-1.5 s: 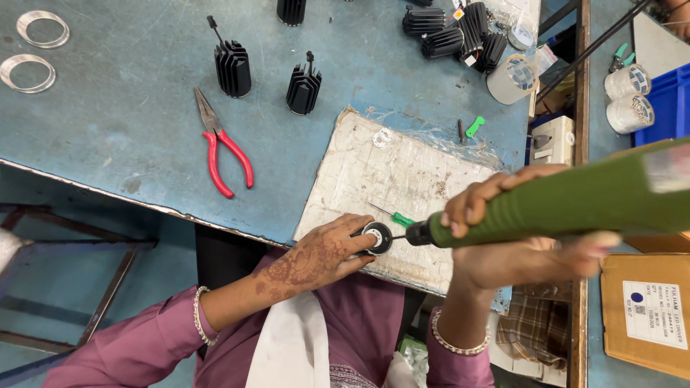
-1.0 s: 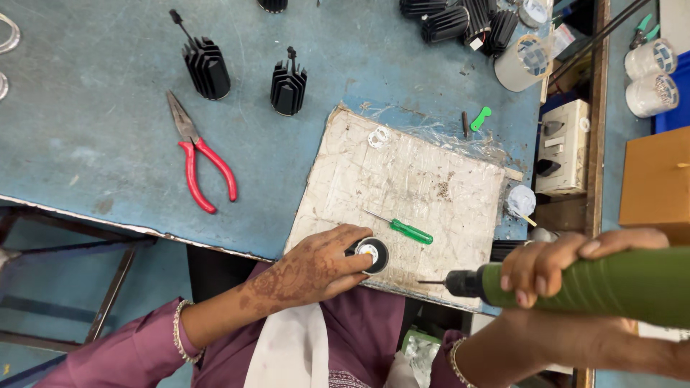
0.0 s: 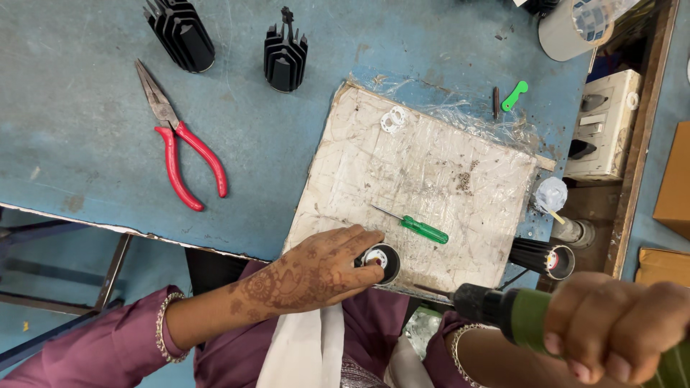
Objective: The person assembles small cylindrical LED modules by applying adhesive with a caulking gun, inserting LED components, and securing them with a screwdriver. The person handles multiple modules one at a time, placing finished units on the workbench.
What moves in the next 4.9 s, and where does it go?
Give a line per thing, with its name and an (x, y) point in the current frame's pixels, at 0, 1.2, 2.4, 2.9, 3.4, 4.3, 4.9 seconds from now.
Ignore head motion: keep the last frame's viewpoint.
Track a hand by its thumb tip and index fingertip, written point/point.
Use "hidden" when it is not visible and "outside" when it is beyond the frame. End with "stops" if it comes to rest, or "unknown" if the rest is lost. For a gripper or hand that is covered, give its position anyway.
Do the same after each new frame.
black cylindrical LED module: (377, 264) (375, 284) (376, 279) (375, 282) (375, 282) (378, 275) (376, 275)
large green electric screwdriver: (588, 332) hidden outside stops
small green hand screwdriver: (415, 225) (416, 222) (430, 282) (428, 287) (434, 299) (414, 282) (423, 277)
left hand: (368, 287)/(372, 271) (370, 300)/(376, 264) (371, 302)/(377, 275) (366, 302)/(370, 282) (363, 303)/(373, 282) (370, 296)/(377, 273) (366, 298)/(375, 277)
right hand: (683, 298)/(617, 343) (431, 237)/(446, 219) (435, 268)/(461, 261) (434, 267)/(453, 268) (444, 281)/(461, 281) (417, 275)/(421, 260) (429, 259)/(435, 249)

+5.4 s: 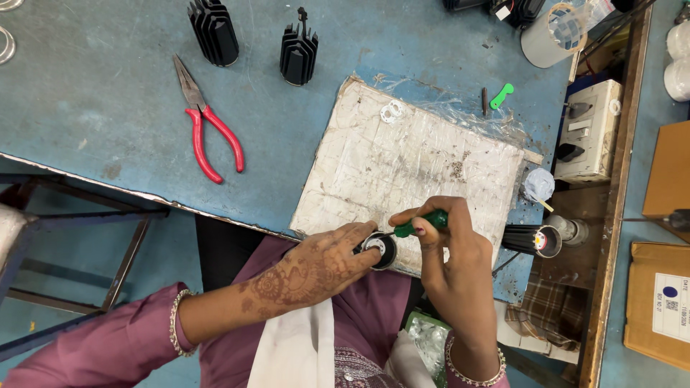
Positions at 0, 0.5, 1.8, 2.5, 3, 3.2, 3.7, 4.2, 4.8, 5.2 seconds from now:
small green hand screwdriver: (413, 226) (417, 236) (421, 250) (422, 253) (429, 247) (470, 225) (418, 193) stops
left hand: (367, 269)/(374, 252) (366, 270)/(371, 253) (366, 267)/(371, 252) (366, 272)/(378, 251) (362, 264)/(367, 250) (363, 265)/(368, 249) (368, 270)/(374, 246) (375, 274)/(370, 224) (357, 279)/(369, 254) (355, 275)/(373, 253)
right hand: (417, 216)/(423, 212) (424, 227)/(427, 223) (427, 246)/(435, 241) (432, 244)/(438, 245) (448, 245)/(451, 240) (488, 231)/(490, 221) (424, 214)/(423, 205) (369, 282)/(377, 230) (359, 281)/(368, 233) (358, 281)/(367, 233)

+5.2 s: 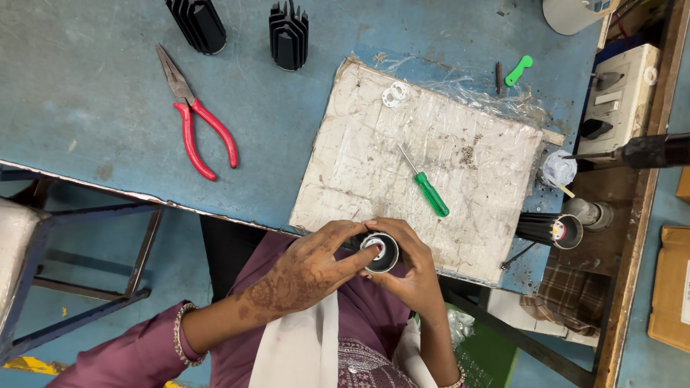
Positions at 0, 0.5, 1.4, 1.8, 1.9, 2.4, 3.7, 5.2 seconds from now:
left hand: (359, 270)/(376, 248) (359, 268)/(369, 257) (370, 271)/(371, 218) (372, 266)/(376, 218) (371, 265)/(376, 219) (374, 264)/(377, 217) (370, 269)/(373, 234) (372, 263)/(370, 219)
right hand: (362, 276)/(371, 226) (364, 276)/(370, 227) (434, 240)/(431, 233) (483, 234)/(476, 226) (521, 227)/(526, 215) (573, 175)/(576, 159) (534, 211)/(535, 195) (459, 190)/(462, 177)

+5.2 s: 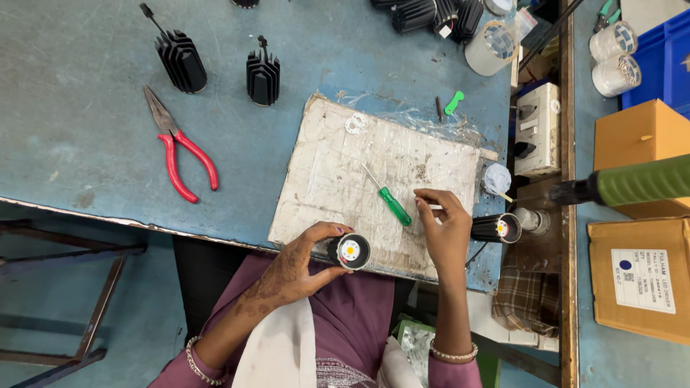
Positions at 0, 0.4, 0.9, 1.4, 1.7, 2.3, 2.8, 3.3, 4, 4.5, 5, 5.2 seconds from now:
large green electric screwdriver: (636, 182) (636, 182) (651, 165) (536, 248) (472, 241) (472, 241) (481, 236) (528, 251) (536, 251) (545, 228) (584, 192) (588, 198)
left hand: (348, 273)/(343, 230) (347, 272)/(342, 229) (349, 274)/(353, 220) (350, 275)/(359, 227) (353, 276)/(362, 225) (351, 276)/(362, 226) (350, 277)/(362, 227) (345, 274)/(350, 246) (329, 266)/(346, 253) (333, 268)/(346, 258) (344, 277)/(345, 259) (342, 277)/(345, 259)
right hand: (419, 202)/(420, 190) (455, 212)/(454, 192) outside (647, 322)/(570, 234) (607, 340)/(498, 209) (582, 337)/(486, 218) (561, 255)/(516, 202) (617, 302)/(530, 242) (638, 319)/(547, 221) (655, 291)/(565, 200) (687, 236)/(617, 163) (674, 237)/(602, 172)

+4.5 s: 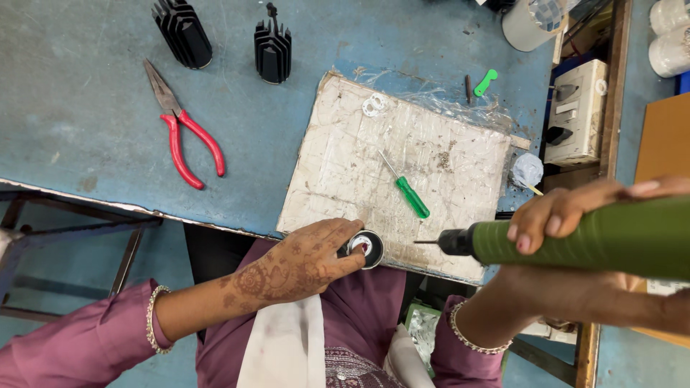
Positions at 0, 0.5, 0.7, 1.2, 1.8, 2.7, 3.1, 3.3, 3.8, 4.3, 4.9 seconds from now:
black cylindrical LED module: (363, 250) (361, 250) (361, 249) (367, 227) (366, 226) (366, 226) (366, 226) (366, 229) (366, 234) (371, 243) (372, 239)
large green electric screwdriver: (588, 239) (635, 197) (640, 205) (624, 182) (622, 238) (633, 270) (636, 283) (643, 270) (689, 184) stops
small green hand screwdriver: (406, 190) (406, 190) (406, 190) (406, 190) (406, 190) (406, 190) (406, 190) (406, 190) (406, 190) (471, 231) (410, 237)
left hand: (343, 261)/(358, 252) (355, 271)/(357, 253) (353, 271)/(357, 253) (364, 254)/(368, 228) (379, 277)/(383, 244) (436, 276)/(439, 267) (445, 290)/(448, 272) (422, 291)/(424, 230) (372, 256)/(376, 214) (374, 267)/(385, 227) (373, 263)/(381, 213)
right hand: outside/(614, 206) outside/(684, 165) outside/(664, 176) (659, 221)/(588, 169) (644, 282)/(567, 222) outside/(628, 242) outside/(675, 246) outside (421, 221)/(451, 205) (495, 230)/(507, 220) (415, 240)/(442, 227)

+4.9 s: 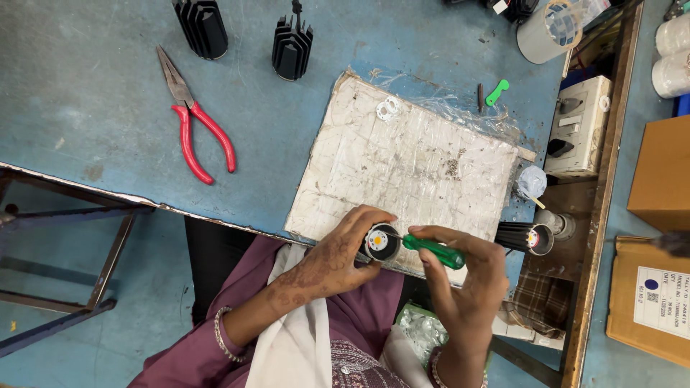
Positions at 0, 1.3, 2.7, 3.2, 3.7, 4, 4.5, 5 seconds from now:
black cylindrical LED module: (379, 242) (377, 243) (372, 250) (371, 255) (372, 252) (372, 251) (376, 248) (377, 246)
large green electric screwdriver: (676, 245) (676, 245) (676, 245) (676, 245) (676, 245) (676, 245) (650, 218) (582, 295)
small green hand screwdriver: (424, 247) (425, 218) (423, 228) (461, 207) (420, 192) stops
left hand: (378, 266)/(389, 218) (357, 261)/(373, 241) (347, 270)/(367, 252) (347, 271)/(359, 258) (346, 269)/(361, 255) (348, 268)/(364, 251) (350, 265)/(364, 250) (362, 261)/(369, 249)
right hand: (425, 248)/(454, 238) (426, 203)/(431, 207) (423, 218)/(426, 221) (491, 209)/(484, 206) (420, 202)/(427, 192) (500, 218)/(518, 212) outside/(681, 191) (687, 384)/(600, 268)

